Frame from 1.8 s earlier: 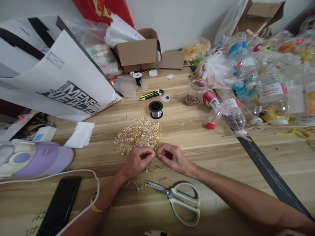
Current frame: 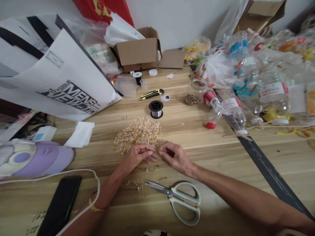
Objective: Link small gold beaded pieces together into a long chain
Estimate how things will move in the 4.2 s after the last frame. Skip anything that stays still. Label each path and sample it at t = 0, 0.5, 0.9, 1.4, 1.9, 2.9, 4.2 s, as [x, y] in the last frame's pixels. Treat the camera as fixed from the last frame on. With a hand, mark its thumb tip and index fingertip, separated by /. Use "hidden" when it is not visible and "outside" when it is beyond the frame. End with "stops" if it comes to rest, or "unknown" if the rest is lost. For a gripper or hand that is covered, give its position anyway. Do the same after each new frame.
left hand: [155, 153]/[155, 153] [154, 156]/[156, 150] [156, 158]/[155, 155] [155, 160]/[157, 163] [148, 151]/[149, 154] [148, 147]/[153, 142] [155, 157]/[160, 147]

